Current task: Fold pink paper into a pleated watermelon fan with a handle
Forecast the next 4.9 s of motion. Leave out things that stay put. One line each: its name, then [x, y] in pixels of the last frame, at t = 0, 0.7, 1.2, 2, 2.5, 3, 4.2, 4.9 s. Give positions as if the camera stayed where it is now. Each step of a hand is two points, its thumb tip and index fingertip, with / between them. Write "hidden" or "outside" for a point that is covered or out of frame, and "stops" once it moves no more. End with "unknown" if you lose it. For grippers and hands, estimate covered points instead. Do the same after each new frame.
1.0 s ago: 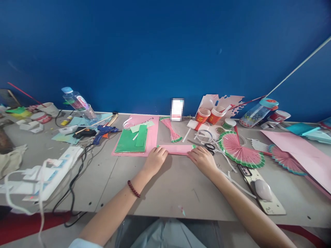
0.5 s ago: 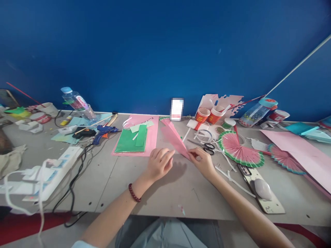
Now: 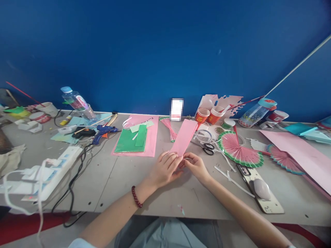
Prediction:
pleated pink paper strip with green ends: [181, 142] [183, 148] [178, 148] stops
left hand: [180, 170]/[182, 157] [159, 154]/[169, 146] [156, 151]/[165, 143] [157, 150]/[163, 151] [168, 155]/[174, 152] [175, 153]/[178, 153] [160, 149]/[163, 151] [161, 149]/[160, 150]
right hand: [182, 160]/[181, 159] [195, 162]/[190, 160] [193, 155]/[191, 145] [193, 152]/[193, 153] [192, 153]/[191, 154] [194, 152]/[192, 153] [194, 149]/[192, 151] [193, 149]/[192, 150]

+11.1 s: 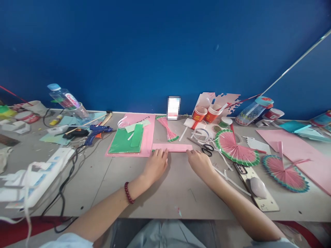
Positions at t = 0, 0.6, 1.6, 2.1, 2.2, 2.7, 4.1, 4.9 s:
pleated pink paper strip with green ends: [172, 147] [172, 148] [172, 148] [172, 148] [172, 148] [173, 148] [180, 145] [174, 144]
left hand: [165, 159]/[167, 150] [171, 165]/[170, 152] [173, 166]/[174, 152] [171, 165]/[173, 152] [170, 164]/[173, 151] [160, 152]/[164, 153] [165, 156]/[175, 149] [155, 147]/[165, 141]
right hand: [194, 158]/[190, 155] [190, 159]/[186, 152] [182, 164]/[176, 151] [182, 164]/[178, 151] [183, 163]/[178, 151] [185, 154]/[185, 152] [178, 158]/[174, 154] [194, 145]/[190, 143]

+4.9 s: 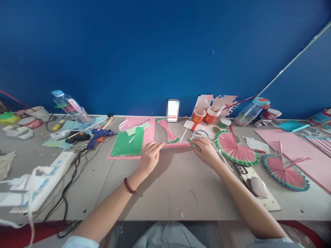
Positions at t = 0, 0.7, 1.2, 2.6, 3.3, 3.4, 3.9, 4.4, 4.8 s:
left hand: [156, 149]/[165, 143] [157, 150]/[163, 149] [166, 153]/[171, 151] [164, 148]/[166, 150] [165, 149]/[166, 149] [165, 148]/[166, 149] [166, 147]/[166, 149] [158, 144]/[157, 149] [158, 148]/[157, 151]

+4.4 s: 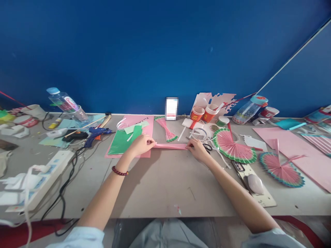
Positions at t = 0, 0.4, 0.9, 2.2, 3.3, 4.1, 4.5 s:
left hand: [156, 142]/[155, 147] [156, 146]/[155, 150] [155, 146]/[154, 148] [156, 146]/[154, 149] [153, 147]/[154, 147] [157, 151]/[161, 150] [165, 156]/[165, 151]

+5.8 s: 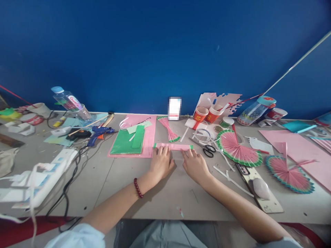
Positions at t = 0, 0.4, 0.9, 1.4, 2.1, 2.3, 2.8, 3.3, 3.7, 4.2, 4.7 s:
pleated pink paper strip with green ends: [174, 147] [174, 147] [176, 147] [177, 151] [179, 150] [179, 150] [179, 154] [183, 156] [183, 156] [183, 156] [185, 159]
left hand: [172, 159]/[171, 148] [166, 153]/[170, 148] [165, 147]/[168, 148] [168, 148]/[169, 150] [167, 149]/[169, 147] [168, 148]/[168, 148] [172, 150]/[172, 151] [177, 156]/[177, 151] [174, 154]/[173, 149] [174, 152]/[172, 151] [177, 155]/[176, 152]
right hand: [186, 161]/[182, 150] [186, 161]/[181, 150] [187, 152]/[185, 149] [188, 148]/[188, 150] [191, 145]/[191, 148] [191, 146]/[191, 148] [187, 150]/[185, 148] [184, 152]/[182, 155] [185, 151]/[183, 154] [184, 152]/[183, 155] [180, 154]/[180, 157]

